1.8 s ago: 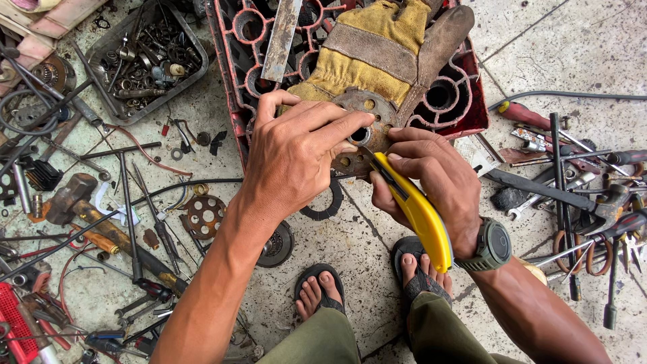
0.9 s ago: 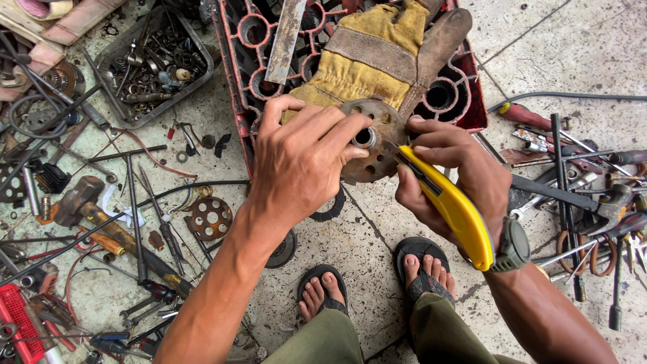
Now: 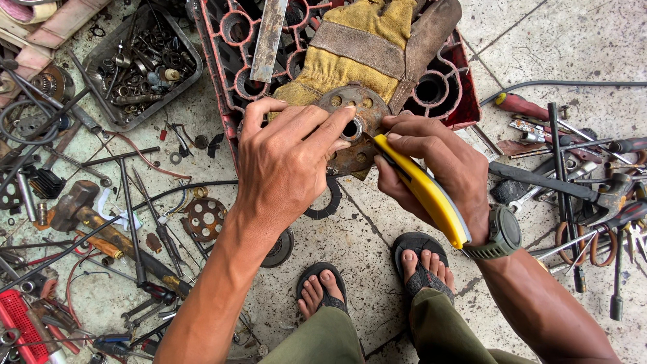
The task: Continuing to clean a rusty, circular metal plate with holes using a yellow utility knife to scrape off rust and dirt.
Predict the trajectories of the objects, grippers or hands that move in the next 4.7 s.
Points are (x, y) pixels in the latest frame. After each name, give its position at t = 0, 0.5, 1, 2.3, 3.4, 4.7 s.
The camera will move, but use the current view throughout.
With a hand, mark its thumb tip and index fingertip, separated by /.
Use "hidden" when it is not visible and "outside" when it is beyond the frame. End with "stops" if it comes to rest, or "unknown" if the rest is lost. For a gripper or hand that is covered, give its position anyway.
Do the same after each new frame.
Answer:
rusty circular metal plate with holes: (351, 128) (351, 129) (350, 130) (351, 128) (367, 128) (359, 125)
yellow utility knife: (425, 190) (422, 193) (420, 194) (443, 203) (519, 177) (438, 182)
left hand: (349, 130)/(352, 110) (349, 132)/(352, 109) (351, 130)/(352, 110) (356, 125)/(349, 105) (379, 143)/(348, 124) (348, 133)/(359, 110)
right hand: (376, 161)/(390, 144) (375, 164)/(390, 151) (372, 165)/(388, 149) (391, 162)/(409, 152) (462, 141)/(481, 131) (387, 156)/(398, 134)

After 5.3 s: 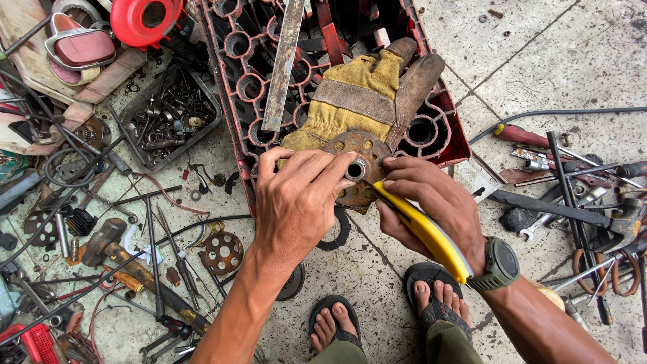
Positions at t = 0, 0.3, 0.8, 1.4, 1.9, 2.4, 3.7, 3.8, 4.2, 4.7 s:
yellow utility knife: (426, 230) (425, 230) (423, 230) (421, 231) (421, 232) (420, 234) (417, 233) (414, 238) (418, 234) (420, 237)

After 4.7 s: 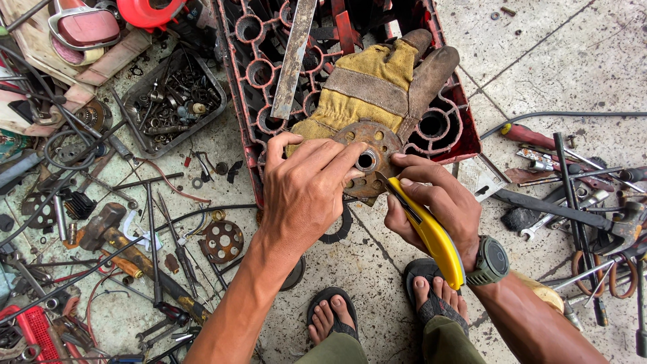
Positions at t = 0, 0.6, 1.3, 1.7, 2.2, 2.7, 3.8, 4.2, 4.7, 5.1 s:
right hand: (389, 200)/(403, 191) (384, 204)/(399, 194) (383, 203)/(398, 193) (387, 201)/(402, 195) (387, 202)/(403, 194) (385, 203)/(399, 192) (387, 203)/(400, 194) (386, 202)/(400, 195) (383, 203)/(399, 195) (376, 205)/(391, 193)

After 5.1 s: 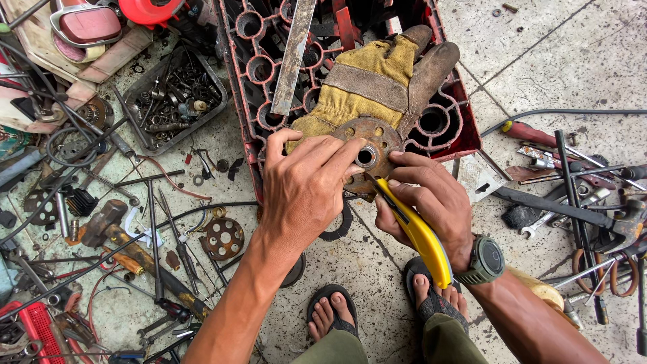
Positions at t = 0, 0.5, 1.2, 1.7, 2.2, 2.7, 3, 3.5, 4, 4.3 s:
rusty circular metal plate with holes: (365, 156) (364, 156) (365, 156) (365, 156) (367, 171) (365, 164) (364, 157) stops
yellow utility knife: (419, 231) (417, 232) (411, 232) (497, 220) (533, 204) (475, 215) (472, 210) (432, 215) (423, 218) (416, 217)
left hand: (358, 160)/(361, 147) (358, 160)/(361, 147) (360, 161)/(362, 145) (355, 164)/(363, 149) (372, 179)/(361, 161) (364, 171)/(362, 155) (372, 168)/(351, 158) (378, 159)/(357, 168) (368, 154)/(357, 169) (368, 155)/(358, 168)
right hand: (376, 201)/(391, 188) (376, 200)/(390, 191) (370, 199)/(388, 191) (460, 184)/(468, 181) (495, 167)/(499, 166) (419, 189)/(431, 175) (422, 179)/(438, 169) (390, 177)/(407, 169) (385, 179)/(399, 171) (382, 177)/(396, 171)

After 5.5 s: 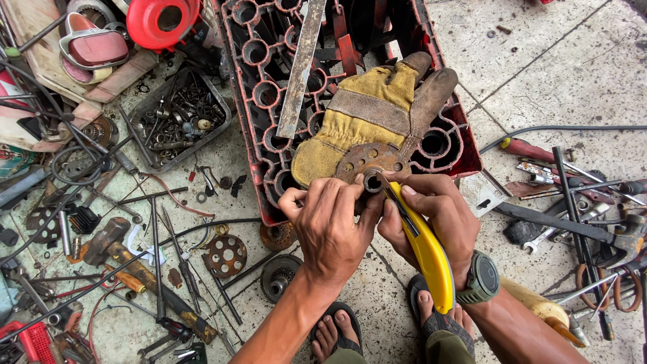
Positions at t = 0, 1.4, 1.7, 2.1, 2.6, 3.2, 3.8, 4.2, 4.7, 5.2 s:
rusty circular metal plate with holes: (373, 180) (376, 162) stops
yellow utility knife: (425, 244) (506, 167) (487, 151) (479, 150) (478, 151) (479, 163) (479, 173) (477, 185) stops
left hand: (374, 180)/(364, 194) (384, 172)/(371, 151) stops
right hand: (390, 200)/(404, 196) (449, 158)/(456, 137) (415, 154)/(420, 141) (408, 155)/(413, 143) (406, 158)/(412, 146) (408, 161)/(417, 149) (406, 162)/(415, 154) (404, 171)/(413, 161) stops

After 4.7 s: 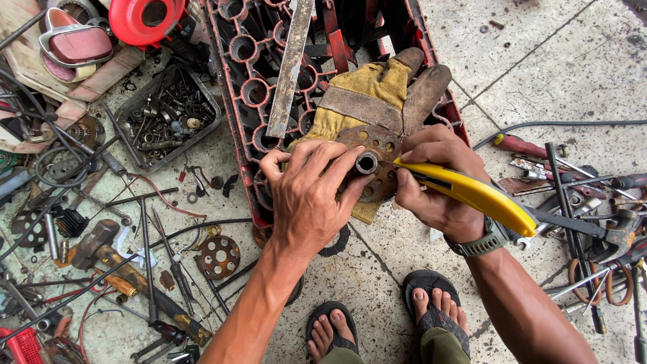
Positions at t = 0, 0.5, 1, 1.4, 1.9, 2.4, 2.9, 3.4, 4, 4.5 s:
rusty circular metal plate with holes: (366, 163) (368, 161) (367, 162) (367, 163) (368, 163) (368, 162) (367, 164) (366, 164) (367, 164) (375, 175)
yellow utility knife: (468, 191) (471, 188) (463, 200) (455, 212) (451, 216) (451, 216) (451, 218) (455, 218) (442, 225) (589, 202)
left hand: (371, 172)/(364, 149) (372, 171)/(366, 148) (372, 171)/(363, 150) (372, 172)/(363, 151) (376, 171)/(364, 152) (375, 171)/(365, 152) (374, 171)/(364, 152) (376, 172)/(364, 151) (374, 173)/(363, 152) (378, 198)/(372, 174)
right hand: (398, 168)/(409, 162) (399, 169)/(410, 161) (393, 178)/(405, 166) (392, 183)/(407, 172) (388, 187)/(404, 177) (390, 184)/(408, 178) (391, 181)/(412, 177) (394, 185)/(415, 177) (382, 189)/(401, 185) (545, 154)/(555, 148)

